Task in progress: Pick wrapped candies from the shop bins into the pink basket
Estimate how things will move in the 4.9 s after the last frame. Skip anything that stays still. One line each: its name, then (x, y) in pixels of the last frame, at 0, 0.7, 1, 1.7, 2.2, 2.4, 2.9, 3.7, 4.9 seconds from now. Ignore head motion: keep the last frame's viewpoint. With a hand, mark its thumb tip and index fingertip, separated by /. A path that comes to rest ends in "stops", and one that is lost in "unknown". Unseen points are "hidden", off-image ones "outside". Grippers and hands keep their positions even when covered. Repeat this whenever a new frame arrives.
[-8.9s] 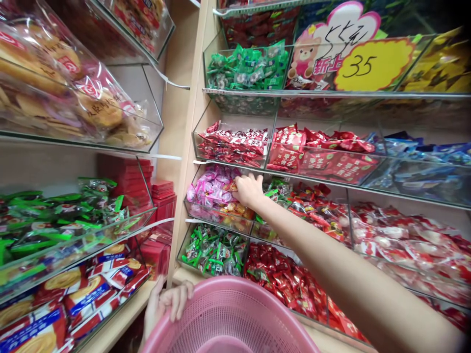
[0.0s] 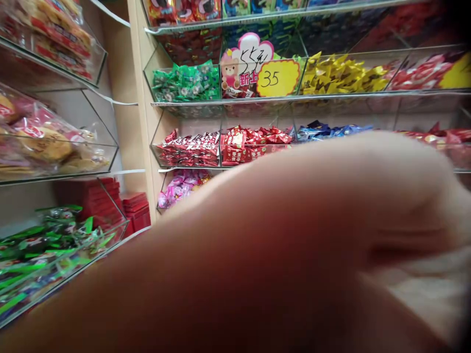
pink plastic basket: hidden hidden hidden (192, 314) (195, 325) (193, 336) (193, 313) (195, 312) (187, 329)
gold candy with red wrapper ends: hidden hidden hidden (200, 183) (201, 199) (204, 278) (204, 317) stops
gold candy with red wrapper ends: hidden hidden hidden hidden hidden hidden hidden (202, 183) (206, 298)

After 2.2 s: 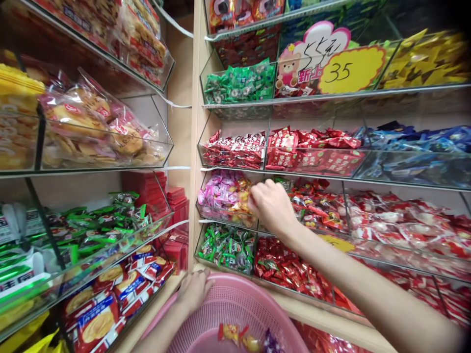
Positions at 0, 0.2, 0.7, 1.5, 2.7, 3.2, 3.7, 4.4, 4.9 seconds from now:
pink plastic basket: (224, 329) (223, 339) (223, 315) (225, 314) (216, 329) (221, 316) (221, 316) (223, 317) (223, 335)
gold candy with red wrapper ends: (249, 201) (241, 284) (239, 325) stops
gold candy with red wrapper ends: hidden hidden hidden (242, 184) (238, 304) (246, 322) stops
gold candy with red wrapper ends: hidden hidden hidden hidden hidden hidden hidden (245, 201) (239, 246)
right hand: (251, 200)/(253, 203) (249, 280)/(250, 284) (240, 274)/(239, 276) (247, 191)/(246, 194) (245, 305)/(243, 309) (256, 314)/(249, 312) unknown

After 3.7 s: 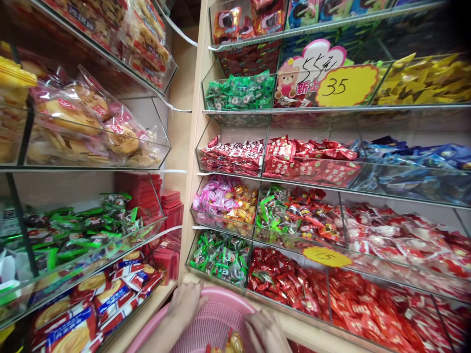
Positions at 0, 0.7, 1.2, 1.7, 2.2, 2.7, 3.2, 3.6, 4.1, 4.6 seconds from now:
pink plastic basket: (210, 333) (212, 334) outside outside outside (210, 352) (208, 350) outside outside outside
gold candy with red wrapper ends: hidden (241, 208) (233, 256) (231, 305) outside outside outside outside outside hidden
gold candy with red wrapper ends: hidden hidden hidden hidden hidden hidden hidden (237, 193) (244, 196) (226, 343)

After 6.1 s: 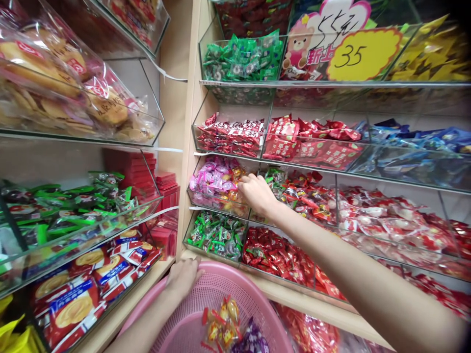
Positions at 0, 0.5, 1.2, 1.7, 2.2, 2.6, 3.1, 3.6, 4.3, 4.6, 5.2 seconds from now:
pink plastic basket: (208, 326) (212, 339) (209, 315) (209, 314) (210, 316) (209, 314) (210, 315) (204, 306) (206, 308) (204, 307) (203, 303)
gold candy with red wrapper ends: (240, 183) (221, 275) (218, 296) stops
right hand: (242, 189)/(244, 193) (231, 264)/(233, 273) (227, 286)/(224, 289) (229, 280)/(224, 283) (258, 254)/(254, 243) (259, 250)/(254, 243) (236, 246)/(232, 238) (219, 221)/(216, 215) (217, 231)/(217, 219) (199, 257)/(191, 244) (203, 247)/(193, 239)

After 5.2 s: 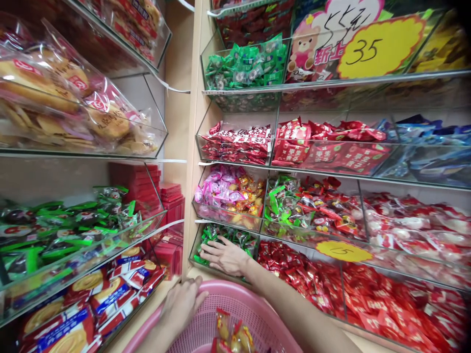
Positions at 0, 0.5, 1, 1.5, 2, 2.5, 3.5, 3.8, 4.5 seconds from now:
pink plastic basket: (212, 335) (210, 342) (213, 339) (212, 339) (211, 339) (208, 338) outside outside (216, 333)
gold candy with red wrapper ends: hidden hidden hidden hidden hidden (242, 179) (236, 291) (238, 315) (229, 326)
left hand: (203, 291)/(202, 282) (205, 291)/(202, 283) (205, 291)/(203, 284) (204, 291)/(203, 286) (202, 291)/(201, 282) (200, 291)/(199, 282) (209, 291)/(206, 284) stops
right hand: (211, 265)/(200, 256) (213, 268)/(202, 256) (213, 276)/(203, 258) (243, 196)/(238, 193) (246, 202)/(239, 185) (247, 198)/(244, 187) (236, 304)/(232, 271) (239, 330)/(235, 303) (234, 339)/(234, 300)

